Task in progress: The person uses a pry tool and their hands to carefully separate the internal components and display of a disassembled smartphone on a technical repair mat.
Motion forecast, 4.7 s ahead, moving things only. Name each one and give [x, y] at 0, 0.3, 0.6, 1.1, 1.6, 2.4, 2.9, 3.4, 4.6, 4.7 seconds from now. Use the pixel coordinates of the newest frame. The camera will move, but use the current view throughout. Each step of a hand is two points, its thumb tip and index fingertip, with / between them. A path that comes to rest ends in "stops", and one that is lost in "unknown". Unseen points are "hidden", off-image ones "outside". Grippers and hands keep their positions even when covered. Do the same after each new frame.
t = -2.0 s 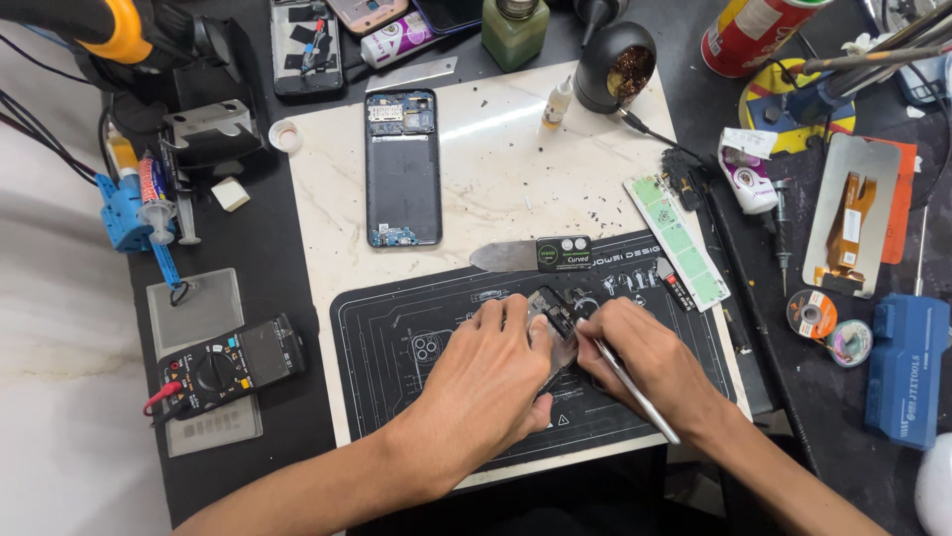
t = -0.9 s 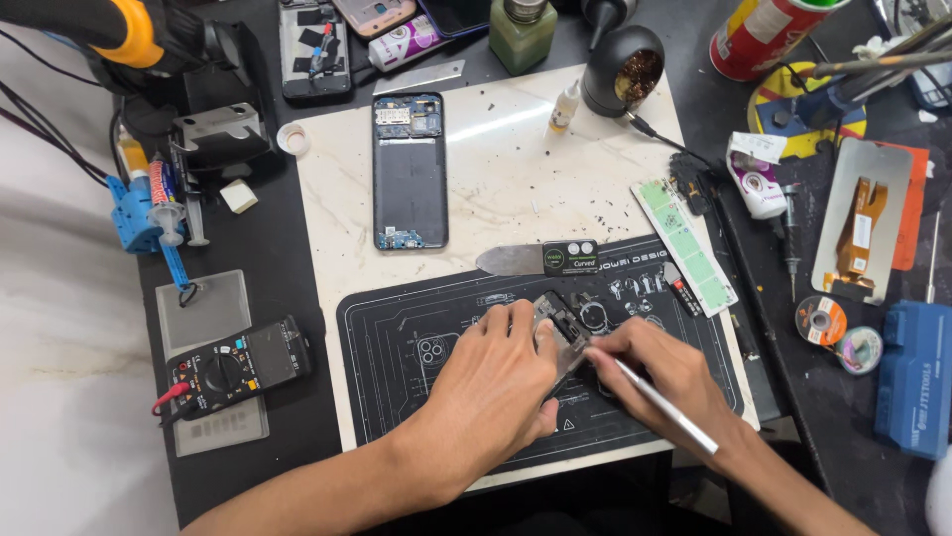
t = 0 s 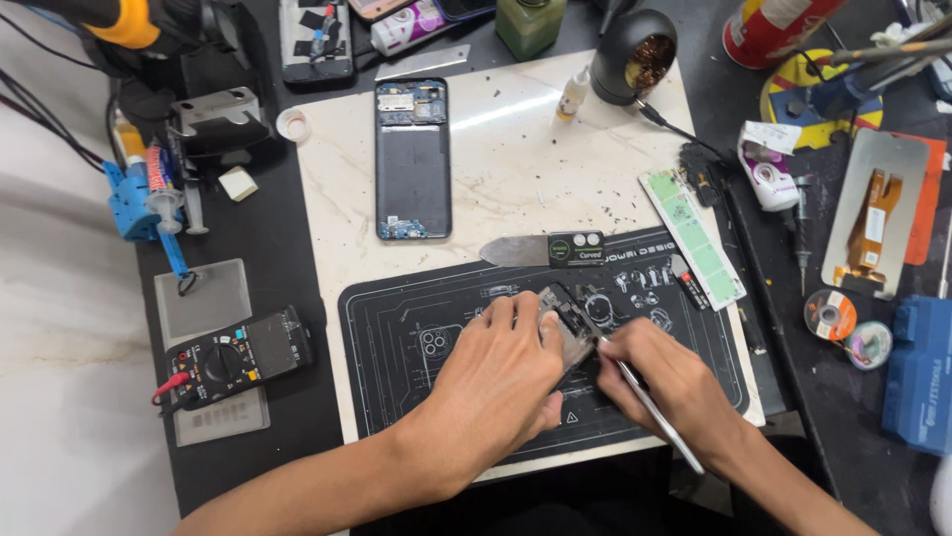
black and silver phone display frame: [567, 329] [565, 328] [565, 328] [566, 329] [565, 328] [564, 329] [567, 335] [570, 350] stops
left hand: [547, 399]/[535, 318] [545, 401]/[535, 316] [548, 404]/[535, 320] [549, 399]/[540, 322] [548, 404]/[536, 325] [546, 401]/[538, 324] [548, 411]/[541, 330] [548, 425]/[550, 346] stops
right hand: [605, 369]/[611, 348] [602, 365]/[609, 343] [596, 361]/[606, 344] [590, 348]/[598, 328] [590, 349]/[596, 329] [588, 345]/[595, 328] [594, 356]/[602, 337] [593, 371]/[606, 352] stops

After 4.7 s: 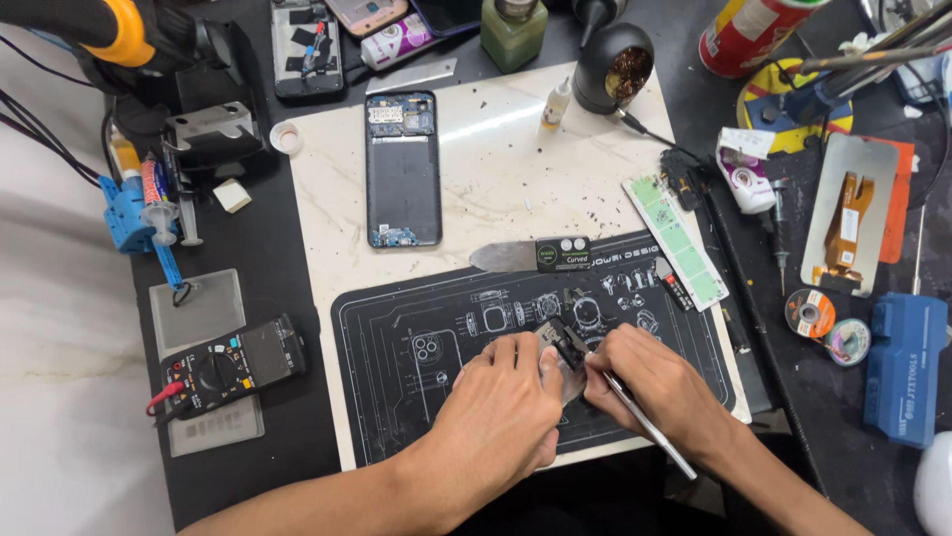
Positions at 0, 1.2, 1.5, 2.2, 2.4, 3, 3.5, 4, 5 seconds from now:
silver-handled blade pry tool: [634, 408] [637, 376] [638, 390] [653, 360] [668, 349] [639, 417] stops
black and silver phone display frame: [564, 359] [542, 372] [543, 379] [566, 369] stops
left hand: [541, 433]/[541, 348] [553, 418]/[554, 360] [564, 420]/[555, 365] [539, 430]/[534, 371] [538, 427]/[541, 350] stops
right hand: [587, 381]/[597, 360] [589, 343]/[592, 329] [599, 349]/[603, 332] [614, 318]/[624, 309] [628, 301]/[642, 301] [600, 394]/[605, 376] [593, 389]/[604, 375] stops

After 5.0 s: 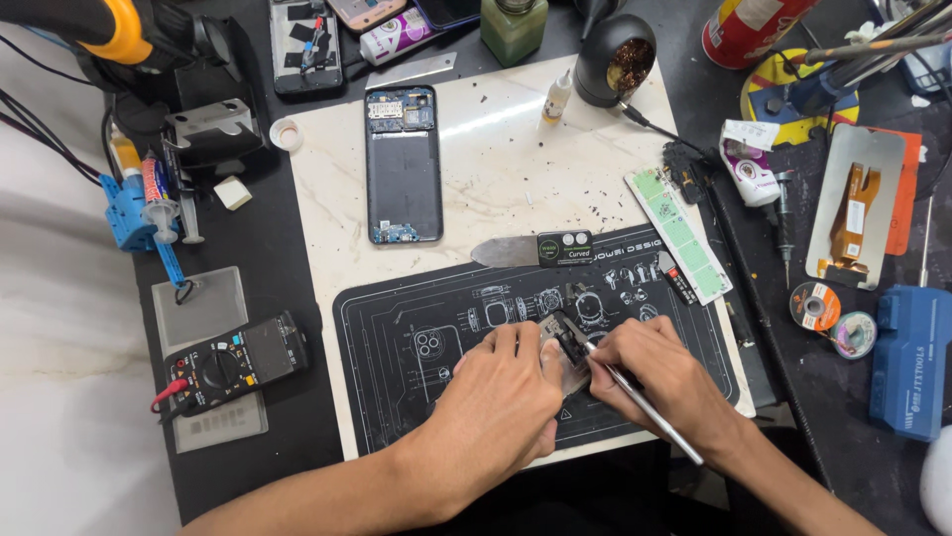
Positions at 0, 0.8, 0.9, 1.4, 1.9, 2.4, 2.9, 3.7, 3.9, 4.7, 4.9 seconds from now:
silver-handled blade pry tool: [638, 398] [636, 401] [636, 400] [633, 401] [630, 394] [631, 387] [634, 385] [633, 390] [634, 390] [634, 369] [642, 370]
black and silver phone display frame: [565, 351] [562, 354] [562, 354] [562, 353] [563, 353] [543, 355] [542, 356] [560, 358] [561, 358] [518, 350] [523, 350]
left hand: [540, 419]/[539, 339] [540, 423]/[533, 349] [539, 422]/[534, 346] [538, 422]/[535, 344] [536, 421]/[535, 343] [503, 404]/[521, 336] [499, 404]/[521, 341] [525, 421]/[530, 347] [527, 421]/[531, 350] [480, 390]/[526, 328] [480, 388]/[528, 324]
right hand: [592, 375]/[603, 361] [591, 375]/[601, 361] [592, 373]/[602, 359] [589, 375]/[599, 361] [588, 371]/[597, 355] [587, 367]/[595, 348] [590, 364]/[603, 352] [589, 368]/[603, 351] [588, 367]/[601, 350] [591, 351]/[597, 340] [598, 354]/[602, 341]

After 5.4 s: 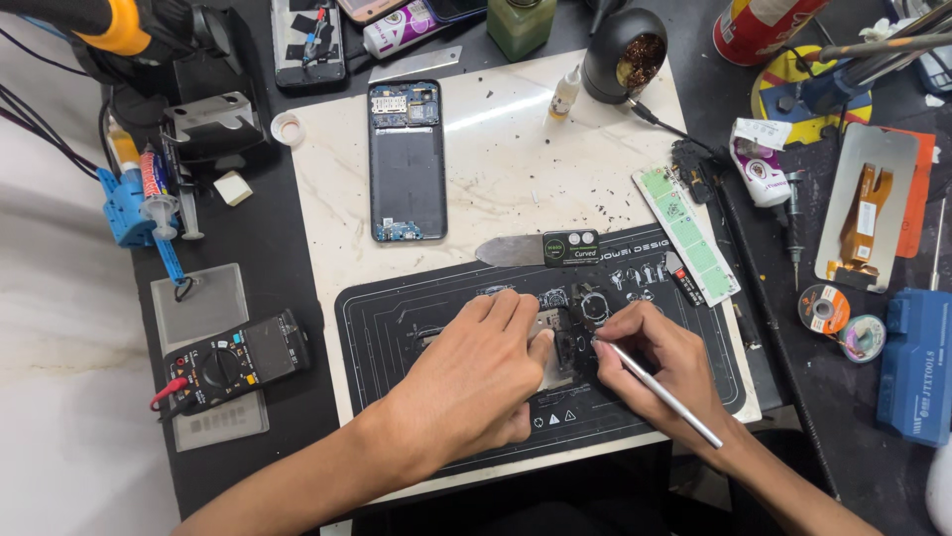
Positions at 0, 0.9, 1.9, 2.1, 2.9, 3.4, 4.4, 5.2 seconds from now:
silver-handled blade pry tool: [653, 384] [643, 373] [638, 385] [637, 384] [633, 381] [650, 368] [657, 408] [651, 413]
black and silver phone display frame: [550, 353] [518, 343] [533, 349] [534, 349] [523, 343] [520, 341] [484, 328] [497, 349]
left hand: [510, 394]/[524, 339] [478, 382]/[530, 324] [484, 379]/[531, 321] [485, 377]/[530, 323] [481, 380]/[530, 325] [469, 374]/[528, 325] [528, 373]/[548, 326] [549, 393]/[559, 335]
right hand: [598, 352]/[606, 339] [599, 359]/[600, 339] [592, 360]/[602, 348] [589, 361]/[598, 344] [589, 358]/[596, 339] [597, 345]/[600, 336] [600, 373]/[614, 362] [597, 377]/[613, 367]

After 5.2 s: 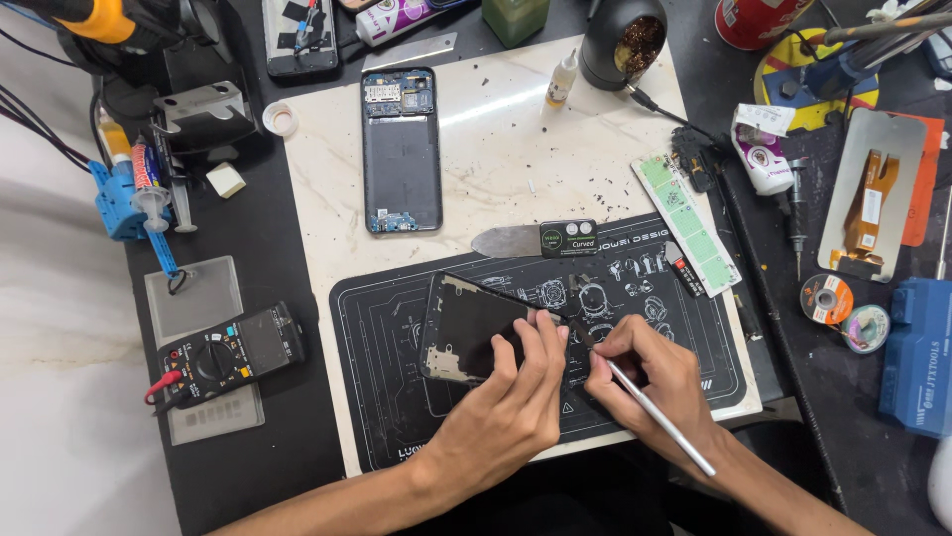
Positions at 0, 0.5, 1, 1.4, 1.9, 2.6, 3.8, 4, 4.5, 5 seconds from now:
black and silver phone display frame: [488, 337] [473, 310] [469, 302] [474, 316] [474, 324] [471, 303] [472, 303] [470, 302] [475, 295] [478, 293]
left hand: [540, 381]/[550, 322] [530, 367]/[549, 336] [517, 357]/[543, 325] [531, 370]/[545, 332] [541, 373]/[549, 332] [520, 357]/[545, 325] stops

